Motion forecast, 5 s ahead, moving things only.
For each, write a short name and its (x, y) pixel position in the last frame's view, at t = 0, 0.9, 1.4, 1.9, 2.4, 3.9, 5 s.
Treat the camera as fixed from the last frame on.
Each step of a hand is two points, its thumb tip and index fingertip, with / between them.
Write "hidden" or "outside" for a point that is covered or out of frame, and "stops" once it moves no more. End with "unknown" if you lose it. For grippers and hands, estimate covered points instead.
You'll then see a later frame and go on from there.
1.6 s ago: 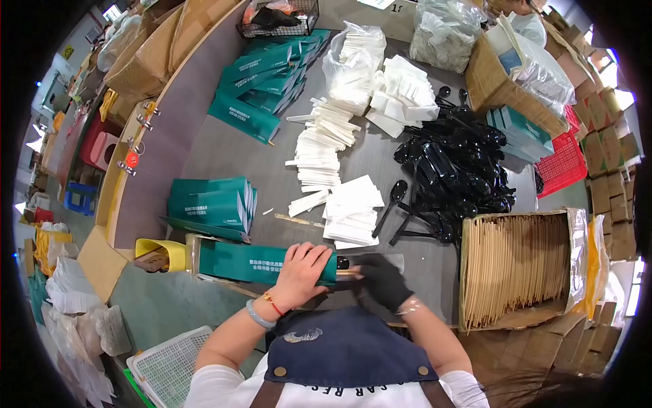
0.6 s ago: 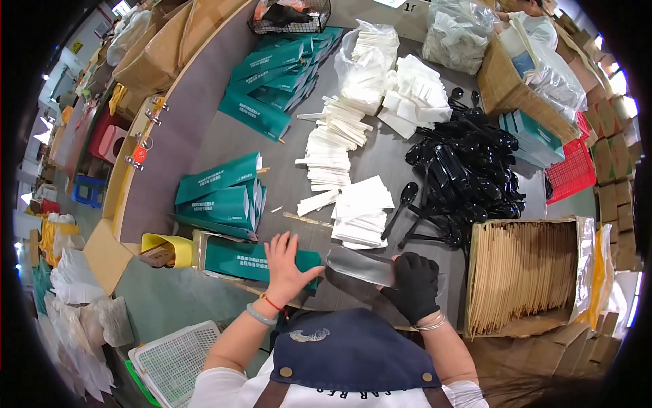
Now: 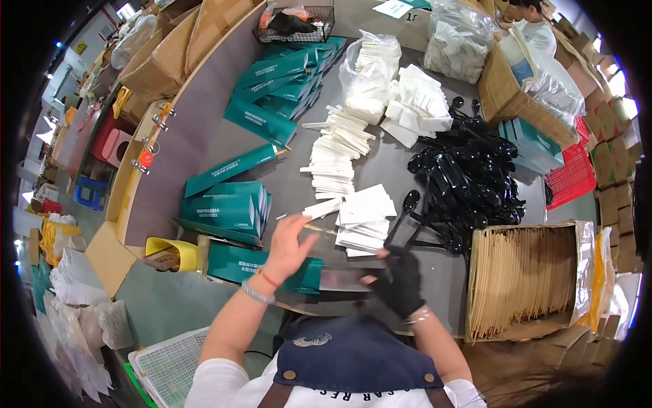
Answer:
clear plastic guide scoop: (351, 279) (380, 277) (380, 277) (380, 277) (380, 277) (376, 266) (378, 281)
green paper sleeve: (264, 268) (264, 268) (264, 268) (264, 268) (261, 270) (219, 195) (230, 164)
pair of wooden chopsticks: hidden hidden (455, 242) (360, 226) (343, 246) hidden hidden
white folded napkin: hidden hidden hidden (358, 196) (353, 280) hidden hidden
left hand: (315, 238)/(308, 219) (311, 217)/(310, 207) (351, 212)/(346, 208) (348, 208)/(346, 197) (341, 280)/(347, 265) (267, 225)/(270, 211) (309, 225)/(305, 224)
right hand: (367, 279)/(380, 254) (524, 294)/(527, 290) (436, 267)/(435, 264) (395, 236)/(392, 227) (382, 255)/(383, 244) (387, 285)/(402, 260) (512, 289)/(517, 290)

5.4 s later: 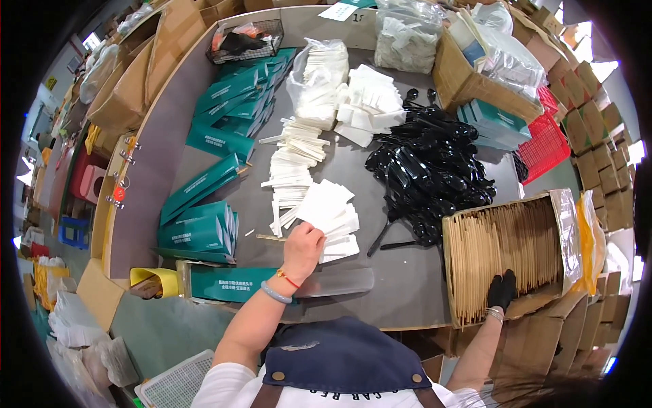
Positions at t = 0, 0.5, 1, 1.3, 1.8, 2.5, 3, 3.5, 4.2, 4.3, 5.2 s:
clear plastic guide scoop: (331, 282) (331, 282) (331, 282) (331, 282) (331, 282) (331, 282) (323, 281) (356, 273) (345, 270) (345, 271) (335, 284)
green paper sleeve: (243, 285) (243, 285) (243, 285) (243, 285) (244, 284) (250, 283) (252, 284) (184, 235) (218, 117) (221, 114) (213, 159)
stack of green sleeves: (198, 234) (198, 234) (198, 234) (198, 234) (198, 234) (198, 234) (198, 234) (194, 238) (224, 120) (226, 117) (216, 156)
pair of wooden chopsticks: hidden (407, 206) (391, 236) (392, 229) (309, 272) hidden hidden hidden hidden hidden hidden
white folded napkin: hidden hidden (319, 207) (317, 212) (325, 287) hidden hidden hidden hidden hidden hidden
left hand: (323, 240)/(320, 239) (323, 237)/(320, 227) (323, 237)/(322, 227) (322, 238)/(320, 235) (313, 302)/(321, 289) (312, 303)/(313, 270) (311, 291)/(320, 274) (218, 266)/(193, 217) (252, 141)/(233, 103) (255, 139)/(237, 101) (300, 284)/(273, 256)
right hand: (497, 276)/(502, 273) (416, 237)/(419, 228) (407, 255)/(411, 252) (402, 253)/(407, 246) (334, 285)/(335, 273) (326, 297)/(318, 282) (328, 297)/(338, 271) (372, 290)/(385, 266) (371, 300)/(384, 276) (372, 301)/(385, 277) (358, 301)/(364, 274)

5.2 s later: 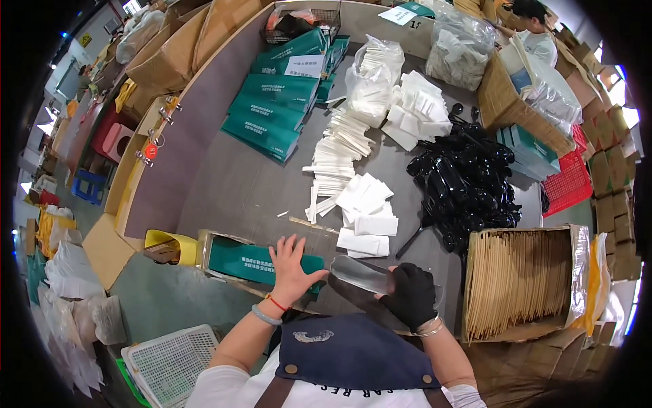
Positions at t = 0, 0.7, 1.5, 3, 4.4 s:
green paper sleeve: (265, 265) (263, 265) (263, 265) (265, 265) (289, 265)
pair of wooden chopsticks: hidden hidden (541, 269) (341, 254) hidden
white folded napkin: hidden hidden (357, 194) (355, 281) hidden
left hand: (324, 273)/(302, 240) (318, 210)/(309, 201) (350, 204)/(341, 195) (322, 289)/(323, 270) (338, 287)/(354, 266)
right hand: (380, 298)/(392, 272) (431, 268)/(442, 256) (518, 294)/(515, 293) (367, 263)/(373, 254) (347, 293)/(357, 275)

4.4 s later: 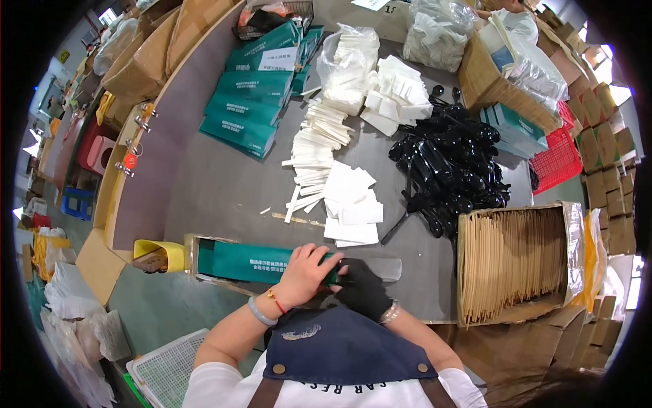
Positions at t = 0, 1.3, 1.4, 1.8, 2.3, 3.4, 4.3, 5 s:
clear plastic guide scoop: (372, 269) (337, 271) (329, 273) (349, 274) stops
green paper sleeve: (275, 264) (214, 192) stops
pair of wooden chopsticks: hidden hidden hidden hidden (506, 242) (459, 228) (418, 227) (345, 268)
black plastic spoon: hidden hidden hidden hidden hidden hidden (405, 236) (344, 263)
white folded napkin: hidden hidden hidden hidden hidden (339, 220) (345, 235) (331, 277)
left hand: (327, 283)/(340, 260) (312, 268)/(291, 235) (305, 246)/(289, 221) (282, 209)/(278, 207) (342, 222)/(342, 218) (325, 236)/(327, 217) (330, 251)/(329, 242) (305, 293)/(308, 267)
right hand: (336, 288)/(345, 268) (328, 292)/(335, 260) (330, 285)/(337, 253) (490, 272)/(503, 268) (501, 274)/(504, 272) (436, 248)/(434, 244) (417, 254)/(427, 243) (371, 281)/(368, 262)

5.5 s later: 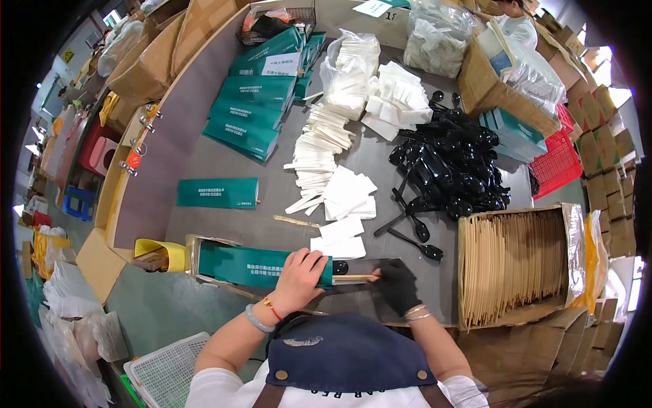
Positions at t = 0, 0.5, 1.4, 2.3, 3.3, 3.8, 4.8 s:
clear plastic guide scoop: (357, 271) (359, 273) (328, 271) (360, 271) (360, 271) (360, 271) (365, 263)
green paper sleeve: (265, 266) (265, 261) (219, 189) stops
green paper sleeve: hidden hidden (255, 263) (255, 263) (254, 264) (264, 263) (225, 209)
pair of wooden chopsticks: hidden hidden hidden hidden (412, 257) (341, 276) hidden
black plastic spoon: (417, 245) (417, 245) (417, 245) (417, 245) (417, 245) (339, 268) hidden
white folded napkin: hidden hidden hidden (344, 188) (339, 276) hidden hidden
left hand: (321, 290)/(329, 259) (309, 273)/(323, 266) (312, 252)/(296, 222) (331, 195)/(327, 180) (313, 295)/(321, 278) (324, 289)/(327, 258) (301, 261)/(288, 230)
right hand: (365, 280)/(368, 275) (365, 287)/(375, 261) (333, 281)/(339, 255) (511, 278)/(510, 275) (394, 261)/(393, 253) (363, 281)/(352, 269) (379, 286)/(394, 260)

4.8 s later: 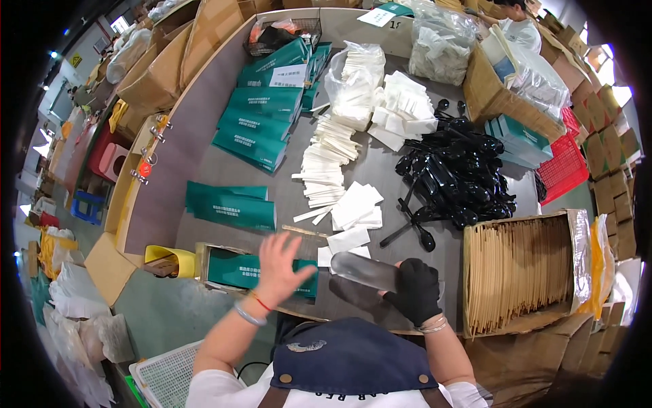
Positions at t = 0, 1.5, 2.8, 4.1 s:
clear plastic guide scoop: (371, 272) (355, 280) (355, 280) (367, 278)
green paper sleeve: (261, 273) (261, 273) (262, 272) (223, 205)
pair of wooden chopsticks: hidden (519, 269) (350, 283) hidden
black plastic spoon: (418, 227) (418, 227) (356, 274) hidden
white folded napkin: hidden (353, 199) (340, 287) hidden
left hand: (308, 269)/(295, 239) (350, 213)/(343, 201) (312, 299)/(315, 268) (318, 280)/(298, 247)
right hand: (385, 294)/(399, 268) (511, 298)/(516, 295) (389, 290)/(379, 275) (381, 296)/(392, 271)

